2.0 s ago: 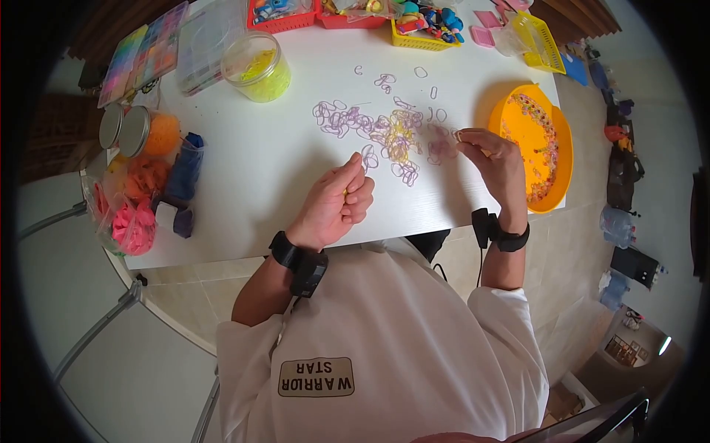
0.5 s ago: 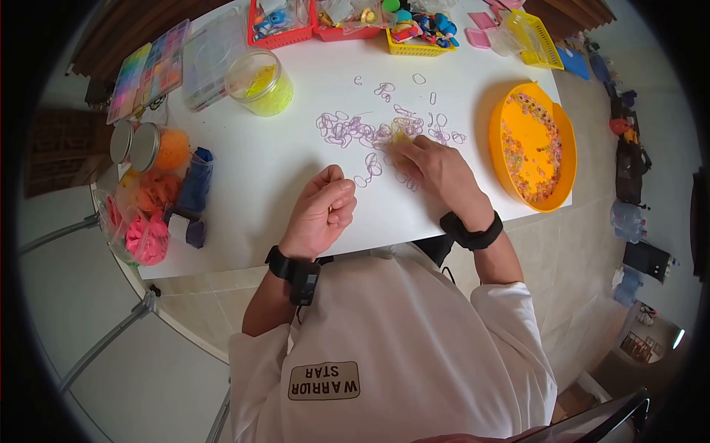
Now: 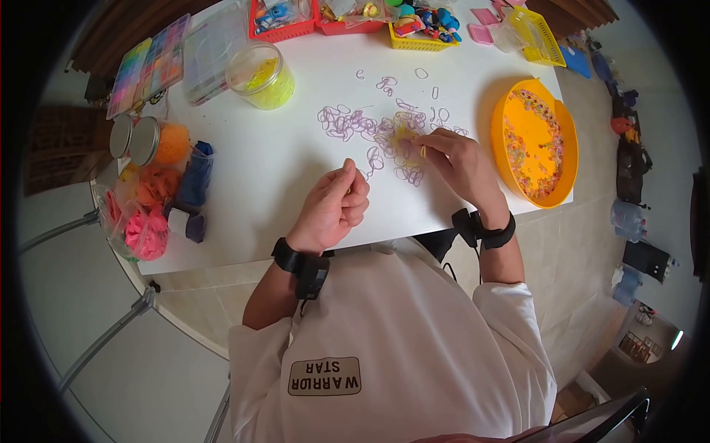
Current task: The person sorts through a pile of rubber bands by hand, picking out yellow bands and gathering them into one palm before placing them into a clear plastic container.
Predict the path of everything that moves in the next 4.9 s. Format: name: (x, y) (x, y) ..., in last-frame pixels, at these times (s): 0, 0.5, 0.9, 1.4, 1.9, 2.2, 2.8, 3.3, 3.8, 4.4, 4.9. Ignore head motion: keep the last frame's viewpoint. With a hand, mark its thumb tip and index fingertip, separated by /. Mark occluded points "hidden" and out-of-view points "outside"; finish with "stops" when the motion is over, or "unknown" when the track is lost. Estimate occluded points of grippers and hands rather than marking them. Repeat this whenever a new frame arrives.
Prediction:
bunch of yellow rubber bands: (354, 192) (376, 184) (366, 181) (363, 187) (359, 194) (360, 202) (369, 196) hidden hidden (369, 192) (347, 193)
yellow rubber band: (423, 151) (408, 175) (400, 176) (421, 176) (418, 186) (432, 174) hidden hidden hidden hidden hidden
left hand: (346, 162)/(353, 190) (400, 184)/(401, 177) (394, 179)/(398, 178) (392, 177)/(396, 184) (368, 163)/(364, 182) (373, 166)/(377, 182) (373, 162)/(378, 189) (344, 156)/(337, 192) (366, 163)/(362, 188) (376, 160)/(374, 185) (348, 153)/(350, 183)
right hand: (428, 153)/(418, 141) (411, 176)/(413, 166) (405, 181)/(405, 172) (420, 176)/(418, 172) (418, 185)/(413, 182) (431, 174)/(430, 168) (417, 169)/(410, 156) (419, 165)/(410, 155) (422, 163)/(420, 154) (414, 173)/(404, 160) (415, 171)/(413, 159)

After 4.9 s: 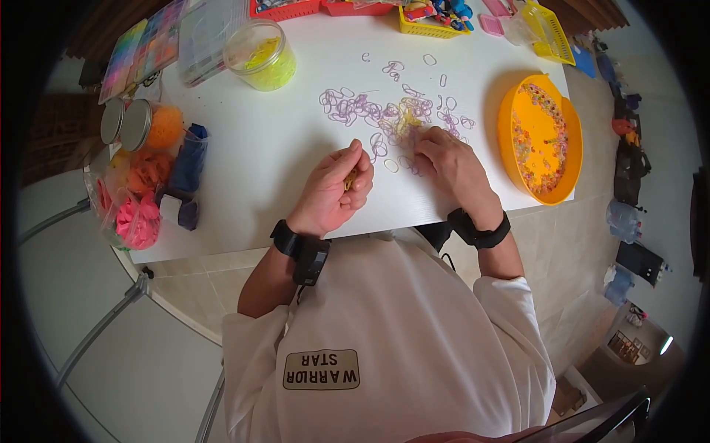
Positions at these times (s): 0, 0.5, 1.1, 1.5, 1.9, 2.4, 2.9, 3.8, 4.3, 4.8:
bunch of yellow rubber bands: (349, 181) (371, 191) (346, 180) (347, 182) (347, 185) (374, 183) (349, 182) (358, 168) (362, 159) (354, 186)
yellow rubber band: hidden hidden hidden hidden hidden hidden hidden (398, 167) (392, 159) (372, 166)
left hand: (353, 139)/(354, 171) (378, 145)/(391, 170) (344, 135)/(344, 172) (347, 140)/(360, 161) (352, 140)/(366, 156) (375, 143)/(387, 168) (346, 134)/(346, 173) (391, 153)/(399, 156) (386, 149)/(390, 155) (360, 156)/(364, 163)
right hand: (420, 160)/(418, 148) (393, 189)/(383, 178) (399, 170)/(398, 160) (401, 170)/(398, 162) (430, 149)/(427, 140) (392, 184)/(385, 169) (404, 142)/(398, 128) (401, 174)/(399, 162) (404, 173)/(400, 160) (434, 128)/(424, 117)

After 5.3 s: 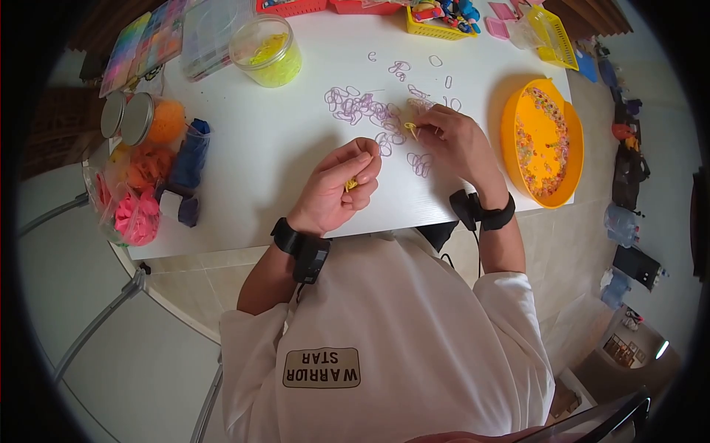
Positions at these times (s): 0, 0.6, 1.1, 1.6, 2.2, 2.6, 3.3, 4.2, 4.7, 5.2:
bunch of yellow rubber bands: (351, 184) (378, 159) (361, 172) (379, 165) (345, 175) (336, 186) (343, 182) (375, 157) (362, 151) (330, 171)
yellow rubber band: (412, 130) (416, 149) (433, 148) (409, 162) hidden hidden hidden hidden hidden hidden
yellow rubber band: hidden hidden hidden hidden (429, 130) (433, 130) (435, 124) (415, 151) (411, 158) (441, 159)
left hand: (366, 152)/(372, 157) (399, 140)/(402, 144) (374, 150)/(366, 158) (405, 157)/(405, 165) (354, 155)/(347, 163) (345, 143)/(347, 166) (343, 132)/(340, 174) (408, 155)/(410, 154) (393, 147)/(391, 142) (331, 134)/(329, 156)
right hand: (421, 132)/(421, 127) (419, 151)/(413, 146) (433, 146)/(426, 140) (413, 168)/(412, 158) (448, 142)/(441, 131) (446, 141)/(448, 138) (438, 131)/(440, 125) (421, 159)/(417, 156) (415, 166)/(410, 156) (439, 163)/(435, 159)

